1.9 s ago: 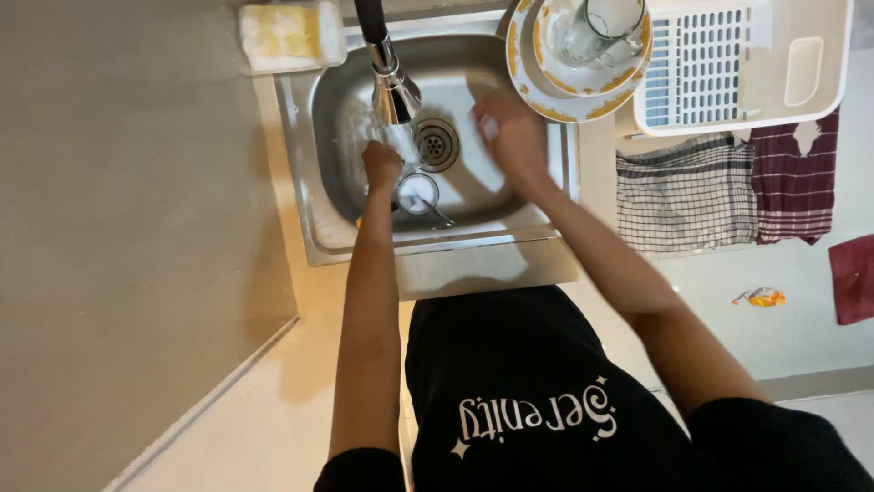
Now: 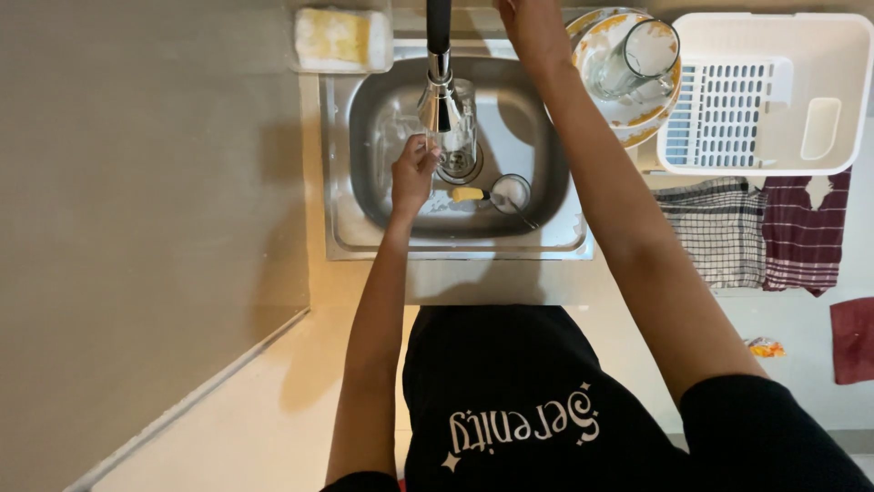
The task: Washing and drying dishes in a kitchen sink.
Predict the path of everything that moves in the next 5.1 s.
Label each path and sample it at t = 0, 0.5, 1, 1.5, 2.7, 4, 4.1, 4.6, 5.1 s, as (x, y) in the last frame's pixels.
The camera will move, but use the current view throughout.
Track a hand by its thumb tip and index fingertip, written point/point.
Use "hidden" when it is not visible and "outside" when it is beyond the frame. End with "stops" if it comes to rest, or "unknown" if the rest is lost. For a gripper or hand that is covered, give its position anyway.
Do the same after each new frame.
clear glass mug with handle: (453, 134) (460, 141) (453, 134) (466, 139) (441, 136) (433, 135) (441, 130) (442, 139) (446, 141)
left hand: (438, 151)/(429, 141) (440, 157)/(433, 144) (419, 162)/(417, 141) (440, 113)/(442, 109) (420, 144)/(428, 135) (435, 163)/(394, 111) (431, 161)/(408, 111) (406, 131)/(423, 125) (392, 130)/(417, 114)

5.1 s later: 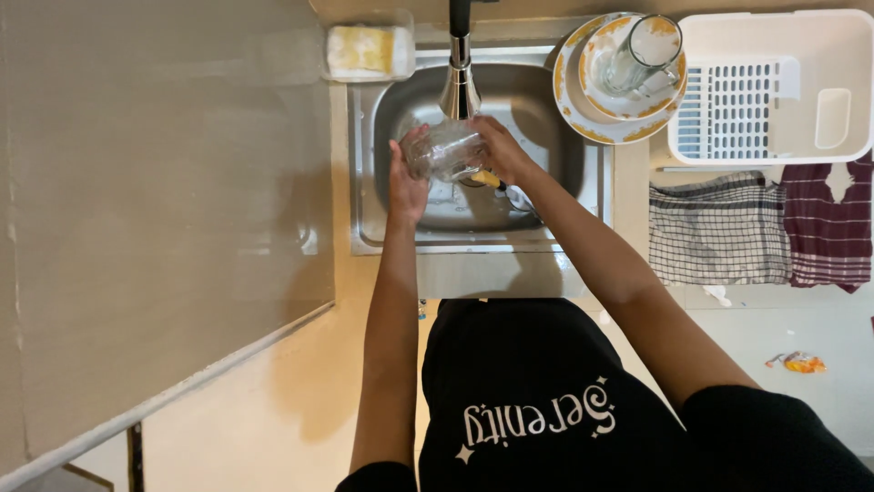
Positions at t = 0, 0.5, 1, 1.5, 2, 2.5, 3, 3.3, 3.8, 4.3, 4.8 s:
clear glass mug with handle: (445, 150) (466, 131) (463, 129) (445, 138) (447, 137) (426, 146) (424, 141) (454, 133) (499, 149) (655, 149) (680, 152)
clear plastic container: (409, 145) (409, 145) (409, 145) (409, 145) (409, 145) (409, 145) (409, 145) (409, 145) (409, 145) (409, 145) (428, 149)
left hand: (394, 142)/(417, 128) (420, 114)/(428, 96) (429, 122)/(453, 126) (410, 137)/(429, 135) (413, 133)/(438, 135) (391, 140)/(411, 144) (431, 129)/(385, 124) (478, 139)/(428, 113) (525, 182)/(491, 137) (566, 166)/(558, 120) (437, 184)/(407, 176)
right hand: (466, 126)/(464, 119) (495, 106)/(476, 136) (464, 130)/(492, 86) (445, 141)/(471, 83) (497, 12)/outside outside (468, 149)/(462, 127) (473, 162)/(473, 101) (510, 172)/(515, 111) (624, 166)/(683, 135) (649, 161)/(704, 144)

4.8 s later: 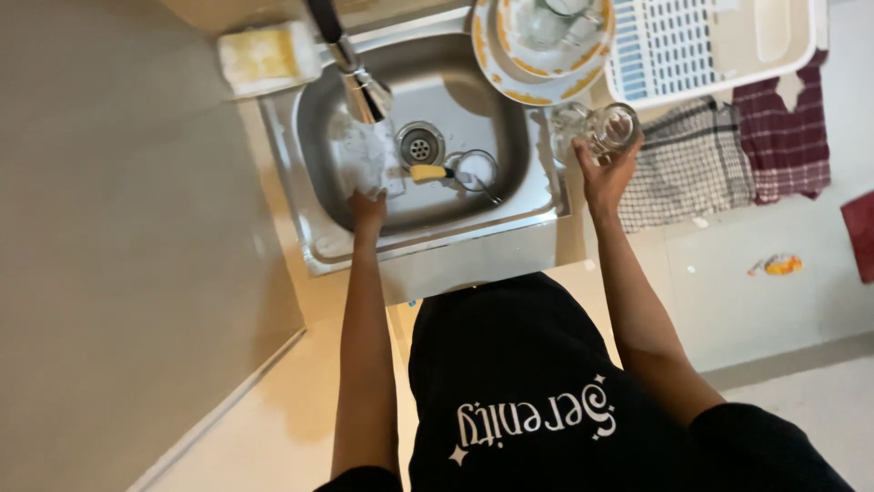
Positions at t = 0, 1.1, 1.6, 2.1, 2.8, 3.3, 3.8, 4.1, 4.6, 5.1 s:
clear glass mug with handle: (601, 130) (576, 138) stops
clear plastic container: (369, 154) (368, 154) (383, 126) (396, 117) (377, 152) (368, 146) (438, 129) (428, 124) (364, 144) (376, 155)
left hand: (384, 189)/(353, 186) (364, 164)/(362, 147) (369, 166)/(387, 139) (376, 153)/(392, 132) (356, 195)/(343, 164) (335, 173)/(349, 165) (384, 142)/(383, 128) (381, 134)/(374, 126) (337, 182)/(339, 174) (384, 189)/(368, 170)
right hand: (573, 143)/(624, 118) (460, 29)/outside unknown

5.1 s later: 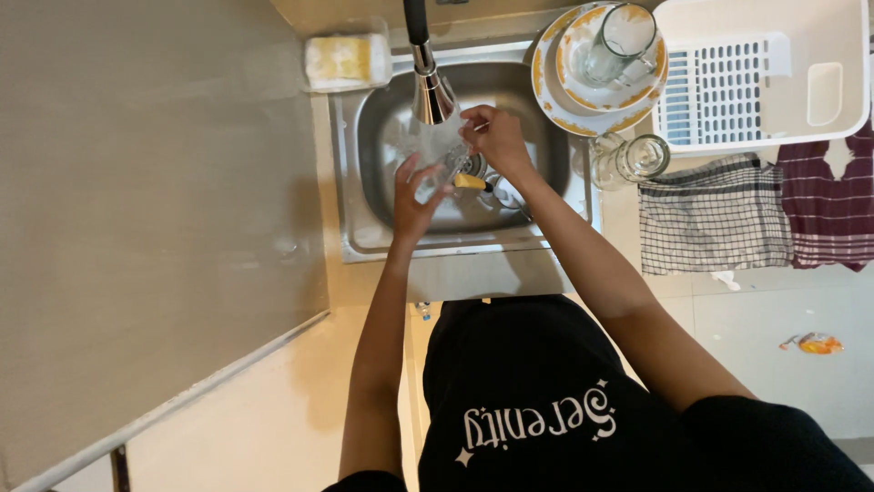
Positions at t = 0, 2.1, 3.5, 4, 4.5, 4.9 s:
clear plastic container: (440, 153) hidden hidden (615, 8) stops
knife with yellow handle: (488, 186) (488, 186) (470, 169) (439, 178) (445, 153) (457, 130)
left hand: (444, 186)/(432, 165) (467, 161)/(437, 139) (437, 178)/(428, 169) (424, 210)/(427, 198) (428, 182)/(434, 170) (440, 164)/(434, 148)

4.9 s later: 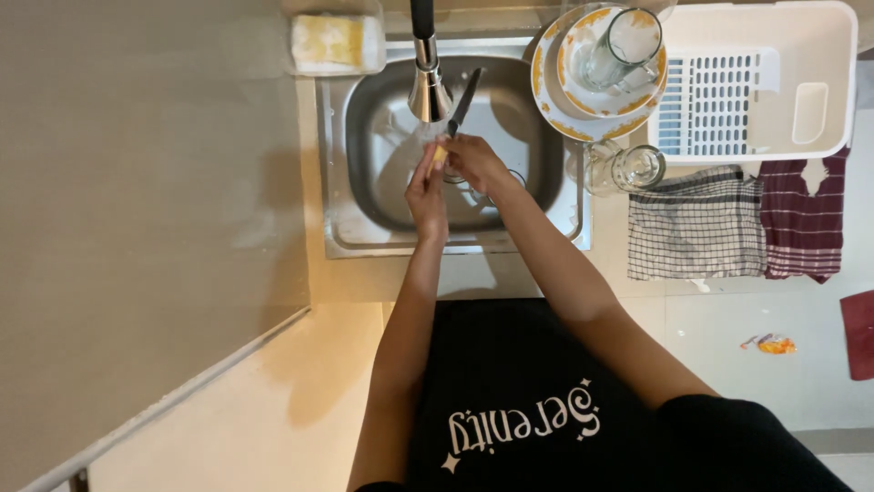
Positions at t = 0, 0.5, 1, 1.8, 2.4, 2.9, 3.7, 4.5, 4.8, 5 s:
knife with yellow handle: (453, 126) (464, 101) (457, 142) (592, 134) (576, 103) (593, 106) stops
metal fork: hidden hidden hidden hidden hidden (498, 158) (449, 168) (438, 124) (447, 119) (524, 86)
left hand: (436, 161)/(430, 143) (418, 136)/(433, 124) (440, 133)/(454, 139) (437, 135)/(444, 138) (494, 184)/(490, 176) (455, 164)/(454, 155) (432, 164)/(426, 155) (423, 104)/(421, 90) (436, 119)/(436, 112) (478, 162)/(479, 161)
right hand: (442, 139)/(442, 143) (447, 117)/(447, 107) (459, 162)/(461, 138) (584, 151)/(581, 133) (568, 121)/(581, 102) (507, 157)/(508, 155) (448, 154)/(448, 150) (451, 130)/(444, 127) (463, 120)/(457, 117) (540, 125)/(538, 106)

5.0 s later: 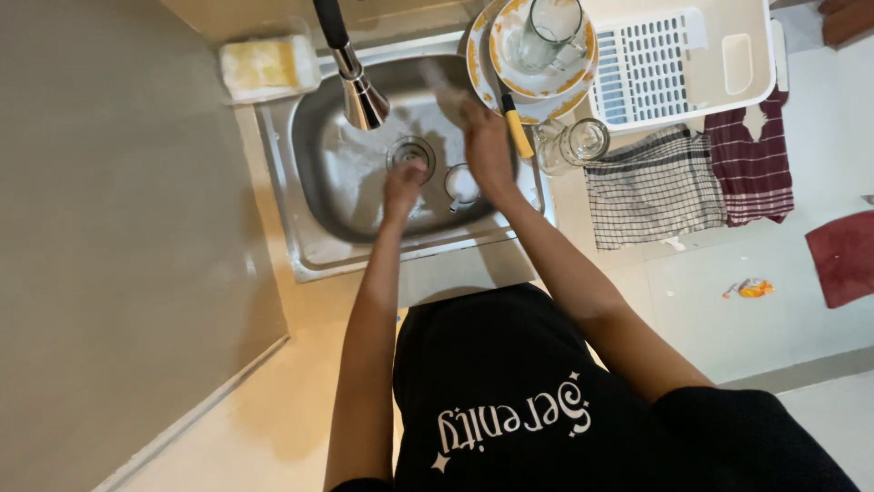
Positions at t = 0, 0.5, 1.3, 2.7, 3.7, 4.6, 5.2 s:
metal fork: (445, 89) (505, 81) (503, 105) stops
metal spoon: (455, 200) (460, 202) (409, 158) (397, 141) (416, 184) (393, 161) (385, 138)
left hand: (421, 168)/(423, 166) (466, 198)/(463, 202) (406, 182)/(408, 177) (395, 157)/(407, 151) (415, 220)/(417, 202) (395, 152)/(399, 148) (395, 146)/(393, 137)
right hand: (468, 125)/(463, 106) (505, 113)/(505, 107) (419, 147)/(415, 153) (404, 137)/(395, 132) (456, 124)/(447, 110) (402, 122)/(399, 111) (381, 138)/(389, 137)

